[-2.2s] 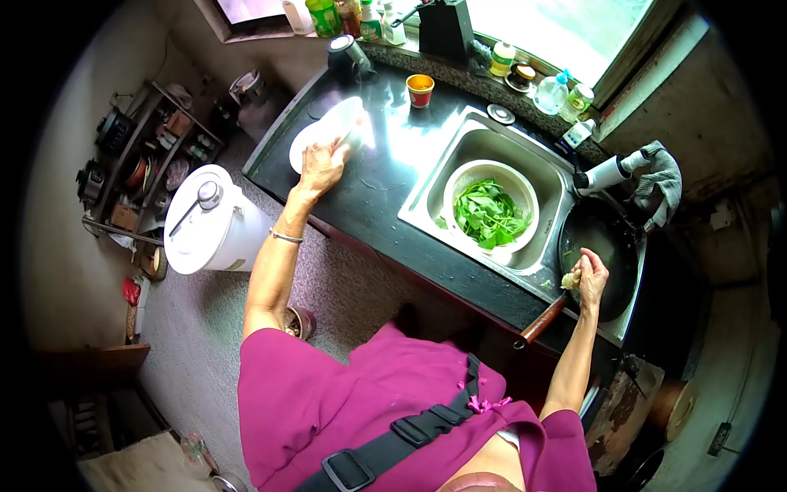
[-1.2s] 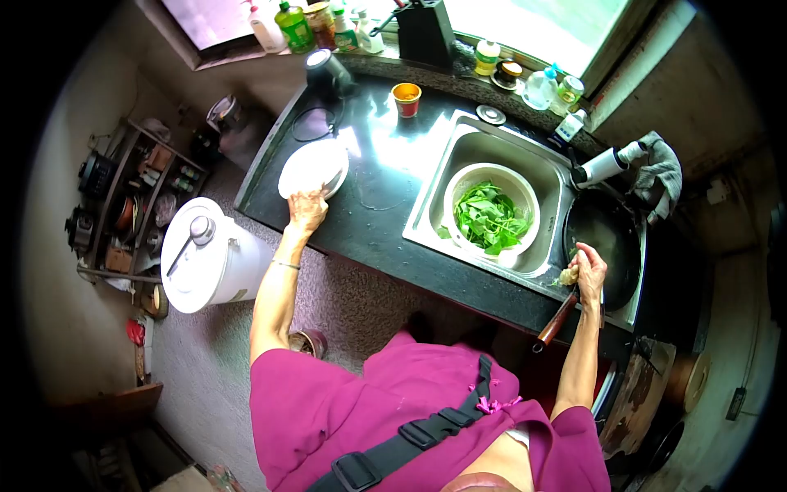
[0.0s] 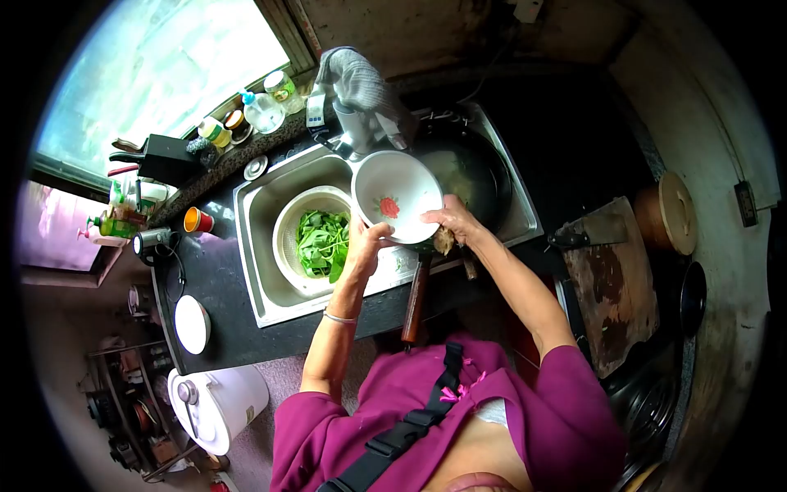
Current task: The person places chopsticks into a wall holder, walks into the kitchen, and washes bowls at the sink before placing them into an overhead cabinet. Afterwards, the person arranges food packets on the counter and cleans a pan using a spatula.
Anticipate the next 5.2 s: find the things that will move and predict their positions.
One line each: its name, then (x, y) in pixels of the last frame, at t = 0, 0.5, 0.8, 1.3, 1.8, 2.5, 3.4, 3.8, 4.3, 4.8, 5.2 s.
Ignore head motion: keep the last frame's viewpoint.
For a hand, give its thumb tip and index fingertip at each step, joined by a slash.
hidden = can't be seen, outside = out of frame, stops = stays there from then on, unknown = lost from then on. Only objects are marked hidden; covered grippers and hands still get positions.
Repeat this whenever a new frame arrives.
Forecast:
white bowl with red rose inside: (396, 197) (397, 199) (398, 201) (400, 202) (400, 204) (397, 206) (389, 211) (398, 213) stops
beige loofah scrubber: (444, 240) (456, 180) (449, 166) (399, 208) hidden hidden (422, 163) hidden hidden hidden (406, 236)
left hand: (388, 228)/(378, 198) (383, 224)/(384, 202) (384, 224)/(383, 202) (387, 226)/(386, 202) (382, 227)/(388, 221) (382, 235)/(384, 223) (375, 235)/(375, 218) (381, 239)/(376, 214) (385, 233)/(376, 209) (382, 234)/(381, 210) (371, 242)/(374, 223)
right hand: (421, 216)/(417, 207) (440, 147)/(452, 145) (444, 143)/(447, 147) (404, 211)/(398, 199) (418, 174)/(423, 173) (404, 165)/(407, 166) (422, 145)/(426, 148) (398, 189)/(395, 184) (373, 184)/(367, 180) (379, 183)/(377, 180) (401, 239)/(397, 243)

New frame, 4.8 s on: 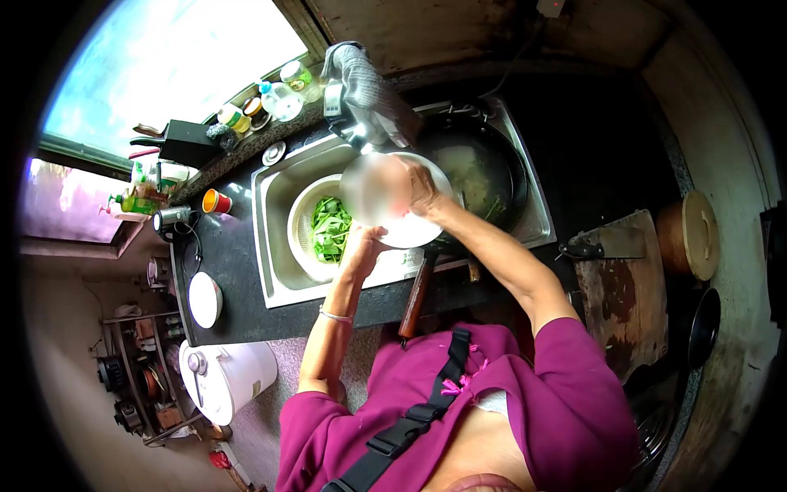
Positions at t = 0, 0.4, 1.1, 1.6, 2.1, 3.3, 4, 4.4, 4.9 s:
white bowl with red rose inside: (402, 200) (405, 205) (401, 213) (389, 192) (395, 188) hidden (203, 299) stops
beige loofah scrubber: hidden (406, 234) (412, 169) hidden hidden (452, 185) (391, 224) (412, 232) (447, 227)
left hand: (383, 231)/(386, 206) (373, 237)/(378, 217) (378, 243)/(380, 215) (359, 213)/(349, 175) (367, 204)/(361, 169) unknown
right hand: (384, 179)/(382, 176) (401, 237)/(396, 240) (407, 160)/(408, 158) (377, 189)/(374, 186) (420, 183)/(401, 175) (460, 175)/(459, 167) (398, 213)/(400, 207) (422, 225)/(425, 223) (460, 222)/(462, 221)

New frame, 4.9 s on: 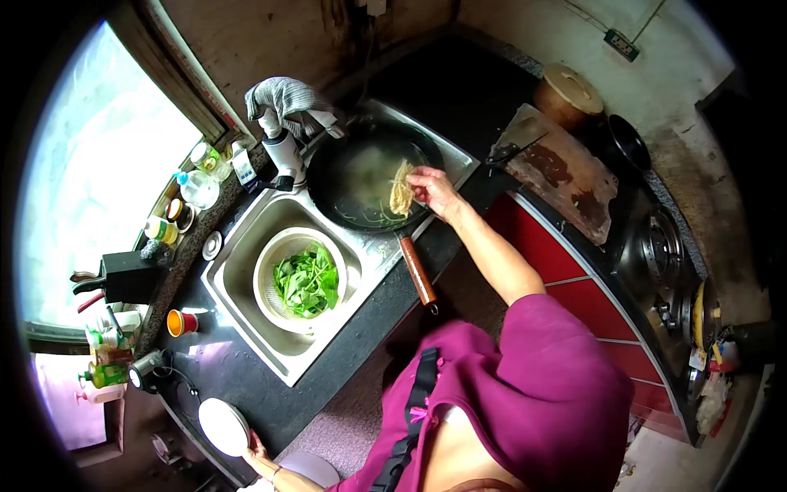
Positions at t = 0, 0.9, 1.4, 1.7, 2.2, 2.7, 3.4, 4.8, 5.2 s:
white bowl with red floral outside: (229, 424) (276, 293) (430, 152) (444, 121) (453, 116) (439, 181) (451, 353) outside outside
white bowl with red rose inside: (221, 427) (260, 311) (410, 179) (418, 151) (408, 160) (377, 219) (408, 370) outside outside
beige loofah scrubber: (401, 188) (410, 150) (453, 123) (458, 114) (445, 101) (438, 142) (455, 135) (581, 334) hidden
left hand: (244, 443)/(247, 447) (287, 337)/(276, 325) (423, 202)/(447, 196) (438, 169)/(465, 163) (434, 164)/(462, 151) (399, 228)/(434, 209) (438, 378)/(413, 365) (501, 477)/(485, 483) outside
right hand: (409, 178)/(409, 176) (417, 139)/(418, 136) (461, 113)/(459, 112) (462, 107)/(460, 106) (448, 105)/(445, 103) (428, 135)/(426, 131) (454, 125)/(452, 121) outside outside

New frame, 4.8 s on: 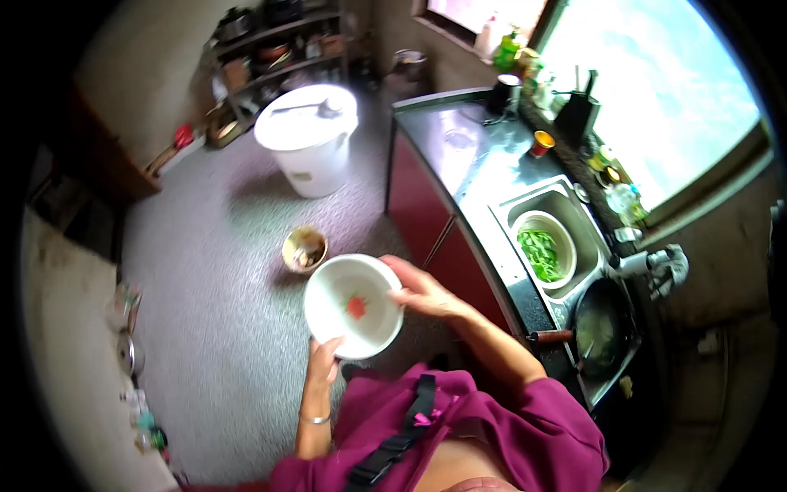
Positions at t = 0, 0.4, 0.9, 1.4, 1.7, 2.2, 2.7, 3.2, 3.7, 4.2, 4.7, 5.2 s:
white bowl with red floral outside: (355, 310) (230, 335) (152, 349) (126, 397) (128, 440) (130, 490) hidden hidden hidden hidden hidden hidden
white bowl with red rose inside: (353, 305) (228, 331) (149, 349) (125, 398) (127, 442) (130, 491) hidden hidden hidden hidden hidden hidden
left hand: (344, 338)/(340, 318) (232, 362)/(227, 347) (159, 370)/(156, 362) (141, 410)/(140, 409) (142, 450)/(142, 448) outside unknown
right hand: (389, 297)/(380, 262) (245, 321)/(234, 293) (149, 330)/(143, 321) (108, 375)/(114, 380) (117, 414)/(109, 421) (124, 472)/(116, 475) unknown

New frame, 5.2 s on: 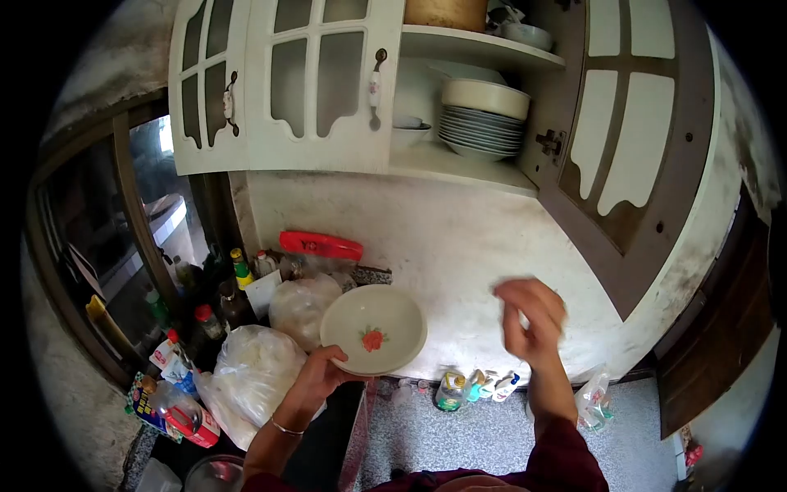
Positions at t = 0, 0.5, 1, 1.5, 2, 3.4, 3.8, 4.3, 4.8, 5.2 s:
white bowl with red floral outside: (373, 335) (351, 340) (342, 344) (290, 310) (339, 211) (346, 150) (353, 147) (373, 146) stops
white bowl with red rose inside: (373, 330) (351, 334) (343, 337) (291, 298) (334, 187) (346, 129) (354, 125) (374, 129) stops
white paned cabinet door, left-hinged: (317, 74) (316, 62) (219, 60) (190, 79) (201, 66) stops
small stack of white and grey bowls: (409, 130) (409, 130) (409, 130) (409, 130) (396, 125) (393, 110) (389, 86) (377, 94) (376, 105) (382, 112)
left hand: (344, 358)/(359, 334) (320, 366)/(339, 347) (315, 360)/(332, 342) (267, 320)/(286, 305) (291, 210)/(317, 199) (314, 131)/(326, 137) (324, 119)/(332, 127) (347, 122)/(352, 124) (337, 109)/(353, 120) (352, 102)/(354, 113)
right hand: (511, 299)/(503, 290) (371, 143)/(384, 119) (192, 221)/(196, 150) (161, 246)/(147, 185) (411, 133)/(418, 112) (399, 131)/(413, 119) (400, 103)/(414, 92) (397, 112)/(407, 103) (396, 122)/(407, 111) (396, 128)/(404, 118)

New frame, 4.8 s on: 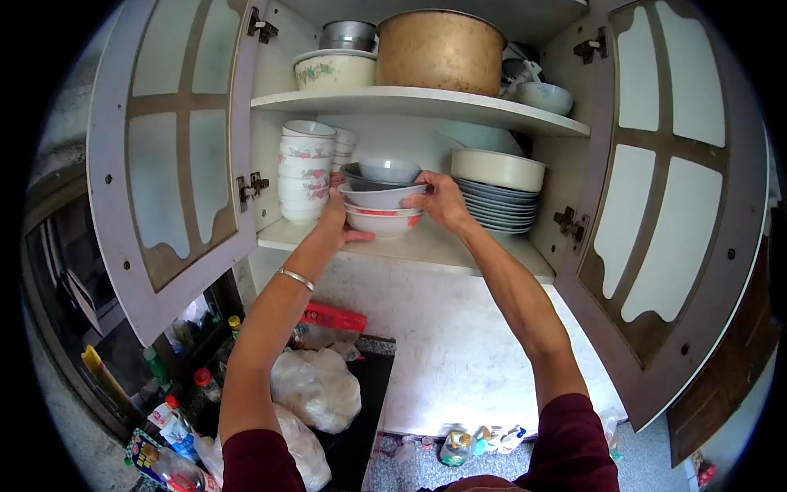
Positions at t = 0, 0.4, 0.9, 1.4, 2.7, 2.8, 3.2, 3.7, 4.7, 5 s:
white bowl with red floral outside: (382, 224) (382, 223) (392, 223) (412, 209) (324, 311) (324, 311) hidden hidden hidden hidden
white bowl with red rose inside: (382, 210) (383, 209) (392, 208) (410, 198) (324, 299) (324, 299) hidden hidden hidden hidden
white paned cabinet door, right-hinged: (664, 191) (664, 191) (664, 191) (664, 191) (621, 255) (570, 249) (490, 189) (492, 183) hidden hidden
white paned cabinet door, left-hinged: (175, 154) (175, 154) (175, 154) (175, 154) (214, 266) (226, 238) (266, 222) (316, 223) (251, 283) (251, 283)
small stack of white and grey bowls: (381, 184) (387, 191) (391, 193) (409, 186) (319, 294) hidden hidden hidden hidden hidden
left hand: (338, 185)/(355, 195) (354, 180)/(356, 189) (390, 208)/(373, 189) (413, 205)/(378, 189) (278, 368)/(218, 323) (349, 363)/(289, 316) (408, 337)/(366, 284) (412, 321)/(391, 281) outside unknown
right hand: (403, 205)/(415, 189) (403, 210)/(412, 195) (409, 217)/(433, 186) (449, 232)/(453, 211) (565, 403)/(584, 378) (498, 407)/(509, 385) (417, 332)/(400, 315) (436, 320)/(418, 307) outside unknown

